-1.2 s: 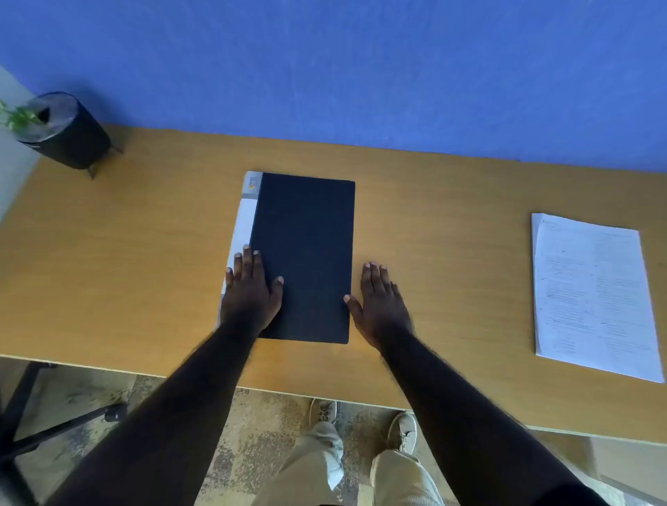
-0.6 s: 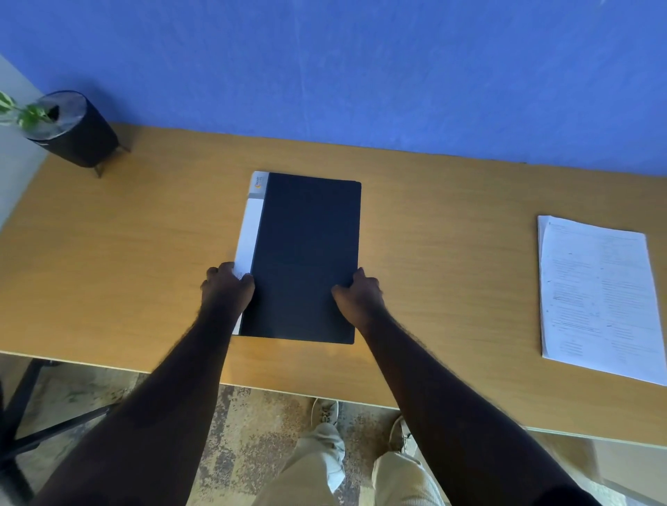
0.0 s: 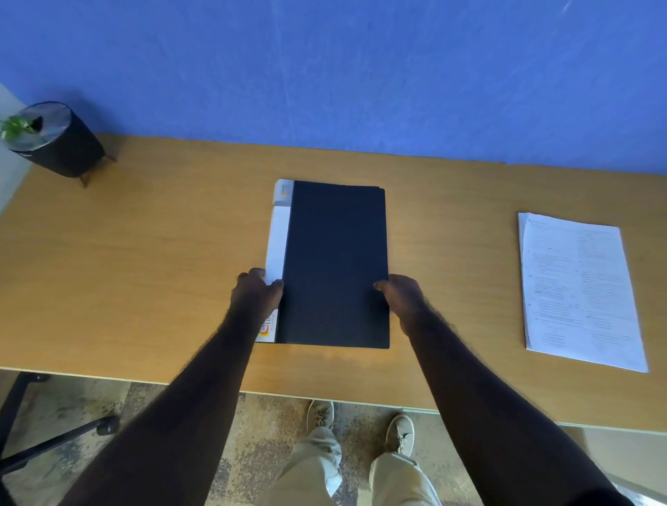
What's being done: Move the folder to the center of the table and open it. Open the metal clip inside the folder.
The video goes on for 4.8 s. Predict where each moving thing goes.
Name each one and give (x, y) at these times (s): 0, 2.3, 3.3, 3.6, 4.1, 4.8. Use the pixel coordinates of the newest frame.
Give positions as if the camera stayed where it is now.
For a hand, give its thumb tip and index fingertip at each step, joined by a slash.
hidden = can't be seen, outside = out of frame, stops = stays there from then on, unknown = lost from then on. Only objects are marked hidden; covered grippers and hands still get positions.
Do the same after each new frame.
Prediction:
left hand: (278, 282)/(265, 274) (220, 278)/(210, 267) (344, 277)/(335, 281) (346, 277)/(335, 280) (347, 274)/(334, 280) (348, 252)/(340, 274)
right hand: (378, 284)/(378, 285) (394, 325)/(418, 288) stops

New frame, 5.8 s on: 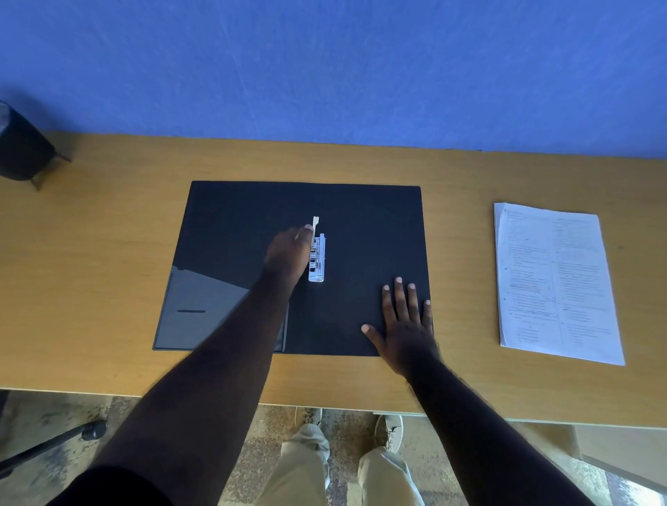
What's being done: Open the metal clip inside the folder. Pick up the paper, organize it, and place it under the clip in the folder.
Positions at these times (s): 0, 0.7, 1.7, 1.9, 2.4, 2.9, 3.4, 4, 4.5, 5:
stack of printed papers: (554, 281) (554, 281) (553, 283) (556, 283) (558, 275) (594, 243) (616, 256) (615, 246) (512, 280) (424, 282)
left hand: (305, 229)/(314, 245) (456, 282)/(445, 243) (512, 295)/(495, 282) (508, 293)/(497, 282) (499, 251)/(483, 240) (527, 219)/(536, 212) (533, 240)/(553, 220) (540, 235)/(548, 221) (460, 253)/(472, 252) (366, 271)/(375, 269)
right hand: (366, 325)/(389, 286) (481, 312)/(512, 282) (601, 329)/(598, 322) (597, 322)/(595, 320) (606, 318)/(596, 303) (626, 281)/(616, 263) (646, 281)/(662, 255) (643, 275)/(657, 251) (570, 274)/(551, 265) (468, 294)/(459, 283)

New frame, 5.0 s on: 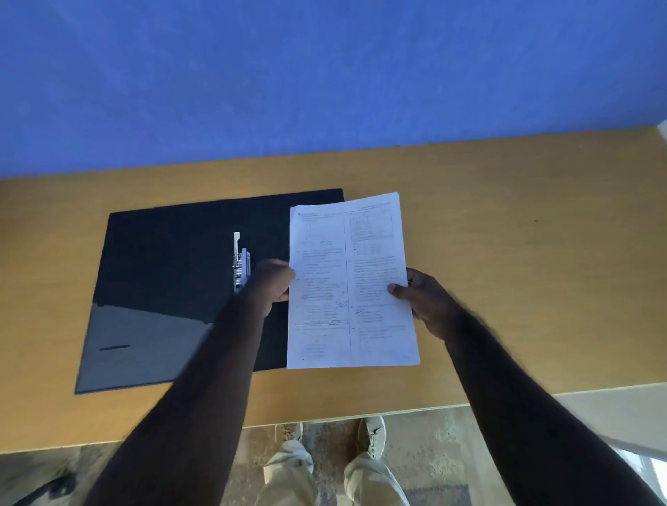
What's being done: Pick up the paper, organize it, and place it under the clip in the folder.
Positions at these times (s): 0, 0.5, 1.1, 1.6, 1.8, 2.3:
stack of printed papers: (348, 282) (309, 275) (296, 275) stops
left hand: (290, 280)/(299, 277) (220, 265)/(221, 246) (227, 253)/(237, 249) (223, 243)/(234, 258) (226, 254)/(232, 261) (226, 261)/(232, 264)
right hand: (388, 288)/(382, 279) (347, 282)/(343, 274) (331, 278)/(329, 272) (322, 274)/(336, 260) (327, 275)/(337, 262) (330, 279)/(345, 262)

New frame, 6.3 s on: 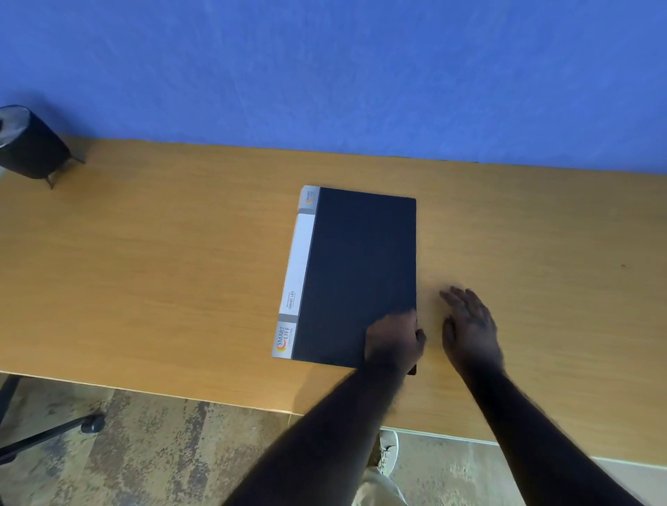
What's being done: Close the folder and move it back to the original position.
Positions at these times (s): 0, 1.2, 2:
black folder with white spine label: (350, 278) (300, 270) (206, 249)
left hand: (423, 326)/(413, 326) (236, 298)/(245, 293) (144, 275)/(145, 279)
right hand: (449, 321)/(446, 293) (348, 293)/(349, 284) (245, 269)/(263, 257)

